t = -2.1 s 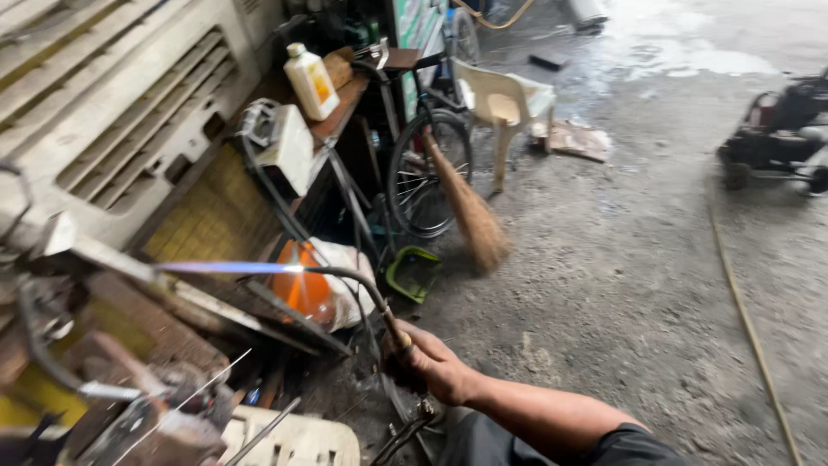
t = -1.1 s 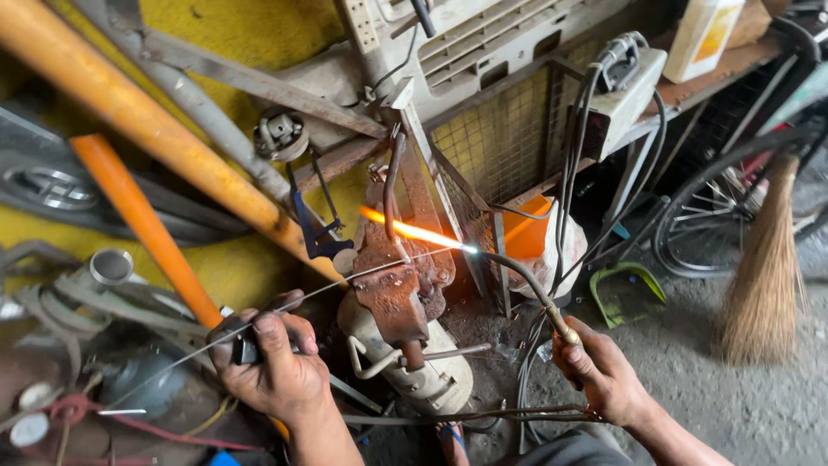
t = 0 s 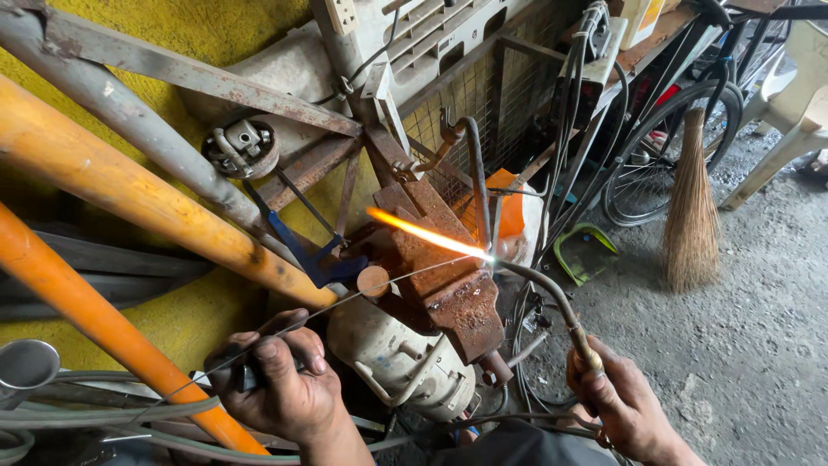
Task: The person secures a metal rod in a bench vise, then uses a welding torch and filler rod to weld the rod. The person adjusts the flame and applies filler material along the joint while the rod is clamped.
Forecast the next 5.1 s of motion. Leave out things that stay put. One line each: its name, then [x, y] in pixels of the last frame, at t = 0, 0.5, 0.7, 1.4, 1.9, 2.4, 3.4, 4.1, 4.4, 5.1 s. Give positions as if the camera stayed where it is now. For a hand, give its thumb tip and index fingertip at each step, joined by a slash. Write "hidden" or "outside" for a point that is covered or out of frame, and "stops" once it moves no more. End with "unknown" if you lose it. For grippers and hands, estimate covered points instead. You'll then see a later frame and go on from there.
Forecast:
gas welding torch: [578, 339] [577, 333] [572, 332] [602, 326] [604, 325] [600, 338] [590, 336] [578, 337] [577, 333] [568, 331]
thin filler rod: [287, 328] [282, 332] [277, 335] [221, 356] [245, 347] [252, 341] [260, 356] [250, 374] [273, 368] [319, 364]
left hand: [267, 344]/[254, 334] [258, 348]/[249, 342] [258, 356]/[250, 346] [237, 336]/[221, 338] [267, 327]/[258, 329] [259, 327]/[250, 331] [270, 344]/[264, 350] [235, 385]/[230, 392] [258, 375]/[248, 385] [302, 372]/[281, 377]
right hand: [591, 377]/[574, 375] [591, 370]/[576, 374] [587, 370]/[573, 374] [610, 358]/[590, 362] [612, 360]/[581, 362] [607, 369]/[581, 372] [596, 366]/[573, 372] [585, 367]/[565, 376] [586, 365]/[567, 375] [580, 362]/[556, 367]

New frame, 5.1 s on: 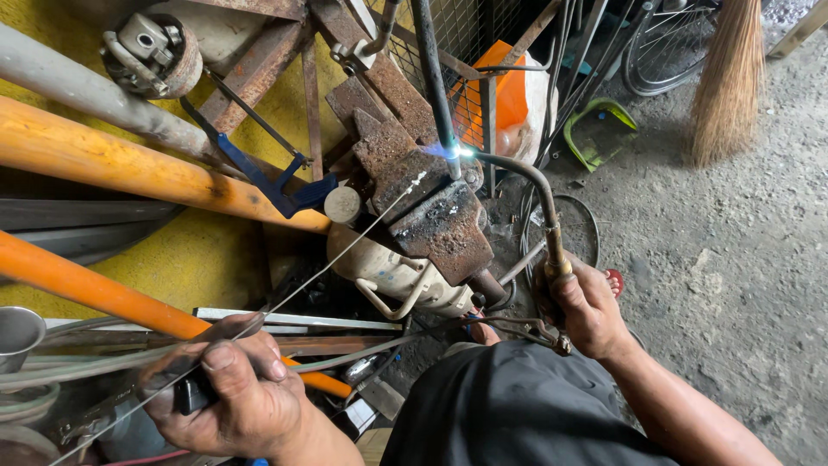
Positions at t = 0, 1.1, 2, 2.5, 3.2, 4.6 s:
thin filler rod: [246, 330] [258, 339] [249, 330] [258, 337] [262, 339] [251, 337]
left hand: [218, 348]/[204, 350] [247, 350]/[226, 345] [256, 325]/[245, 329] [244, 347]/[235, 349] [253, 354]/[242, 354] [250, 344]/[237, 347]

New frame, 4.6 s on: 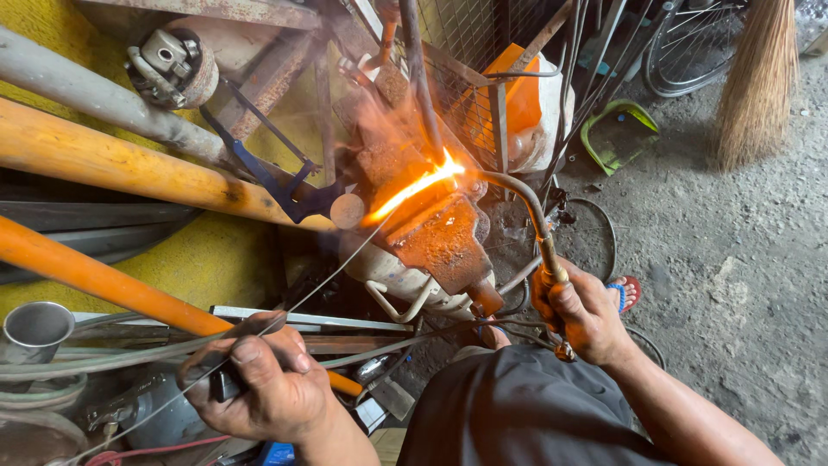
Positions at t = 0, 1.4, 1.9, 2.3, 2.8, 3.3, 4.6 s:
gas welding torch: [549, 254] [551, 262] [557, 264] stops
thin filler rod: [252, 339] [244, 329] [248, 303] [247, 298] [254, 291] [263, 281] [267, 312]
left hand: [249, 347]/[240, 348] [244, 329]/[246, 326] [245, 305]/[252, 302] [250, 295]/[258, 293] [260, 290]/[262, 287] [279, 269]/[275, 270] [251, 324]/[245, 320]
right hand: [565, 289]/[542, 298] [541, 300]/[540, 298] [540, 299]/[533, 286] [537, 299]/[532, 297] [541, 300]/[534, 293] [545, 301]/[536, 284] [550, 296]/[538, 295]

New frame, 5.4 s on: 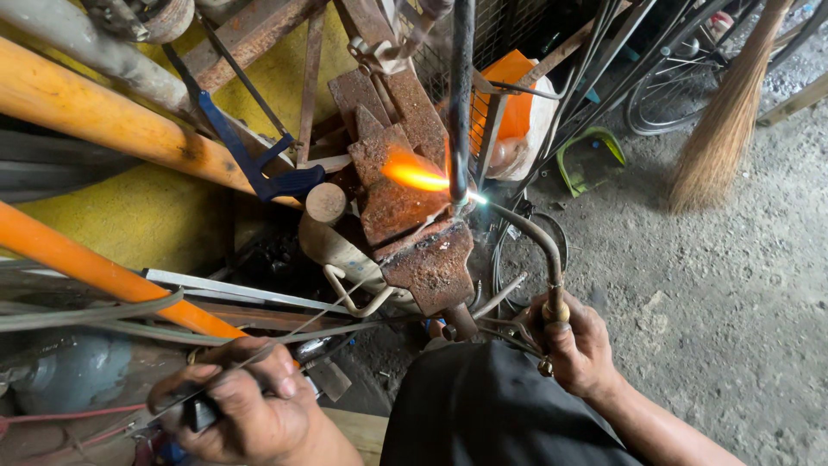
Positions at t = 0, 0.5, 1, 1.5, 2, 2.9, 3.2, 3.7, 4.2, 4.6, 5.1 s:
gas welding torch: [556, 293] [561, 283] [579, 274] [567, 269] [563, 258] stops
thin filler rod: [226, 373] [217, 343] [230, 334] [234, 370] [320, 441] [393, 438] [390, 441] [369, 452] [371, 451] [386, 447] [291, 452]
left hand: [227, 383]/[213, 373] [226, 324]/[219, 334] [243, 315]/[232, 321] [235, 377]/[225, 383] outside outside outside outside outside outside outside
right hand: [554, 324]/[533, 319] [562, 313]/[540, 309] [580, 303]/[559, 302] [586, 303]/[562, 302] [585, 290]/[565, 295] [593, 291]/[567, 290] [598, 288]/[572, 291] [599, 284]/[570, 290] [594, 285]/[568, 290] stops

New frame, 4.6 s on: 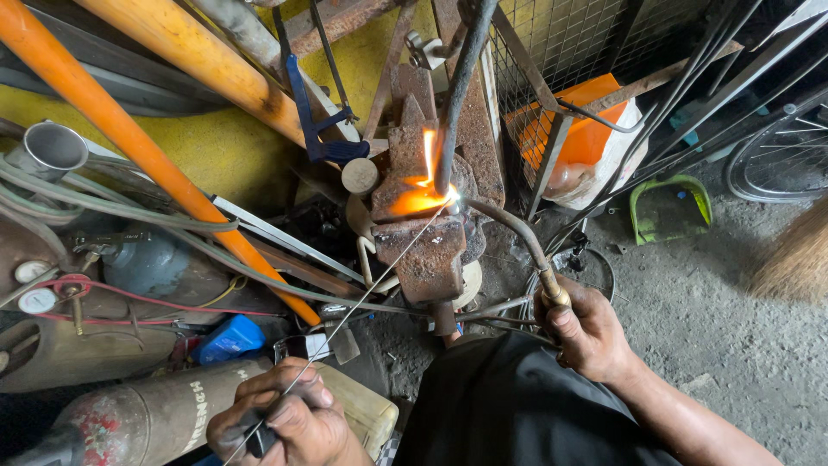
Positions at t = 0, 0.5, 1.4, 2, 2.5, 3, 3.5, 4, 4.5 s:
thin filler rod: [300, 374] [238, 354] [254, 255] [241, 341] [298, 358] [295, 359] [315, 365] [324, 371] [324, 375]
left hand: [282, 409]/[262, 396] [224, 370]/[229, 369] [263, 244]/[263, 253] [192, 378]/[220, 378] [267, 393]/[255, 383] [268, 403]/[279, 392] [282, 414]/[281, 399] [302, 417]/[315, 412] [300, 426]/[306, 408]
right hand: [559, 314]/[543, 315] [555, 316]/[542, 317] [547, 321]/[534, 323] stops

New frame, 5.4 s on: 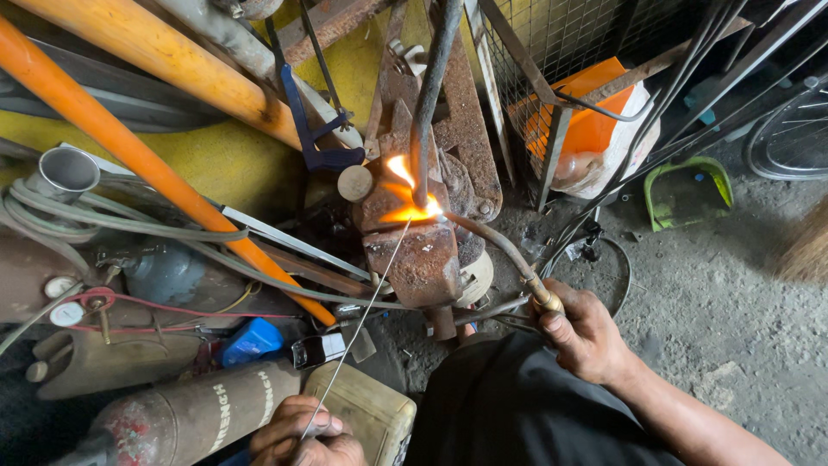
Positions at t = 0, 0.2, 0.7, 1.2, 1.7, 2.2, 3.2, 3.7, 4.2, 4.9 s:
gas welding torch: [538, 287] [538, 285] [537, 282] [575, 265] [566, 276] [543, 283] [536, 285] [533, 286] stops
thin filler rod: [330, 386] [300, 386] [247, 308] [252, 283] [253, 278] [229, 335] [253, 344] [256, 345] [263, 351] [273, 345]
left hand: [300, 446]/[327, 430] [269, 435]/[295, 420] [250, 296]/[248, 294] [267, 263]/[265, 267] [260, 261]/[261, 265] [204, 357]/[223, 348] [234, 365]/[240, 352] [239, 362]/[243, 347] [247, 368]/[248, 353] [265, 354]/[258, 340]
right hand: [547, 321]/[540, 320] [546, 320]/[539, 320] [548, 316]/[539, 317] [574, 301]/[551, 300] [562, 311]/[545, 308] [541, 322]/[532, 318] [537, 323]/[529, 321] [534, 323]/[525, 319] [532, 323]/[526, 322] [533, 329]/[526, 326]

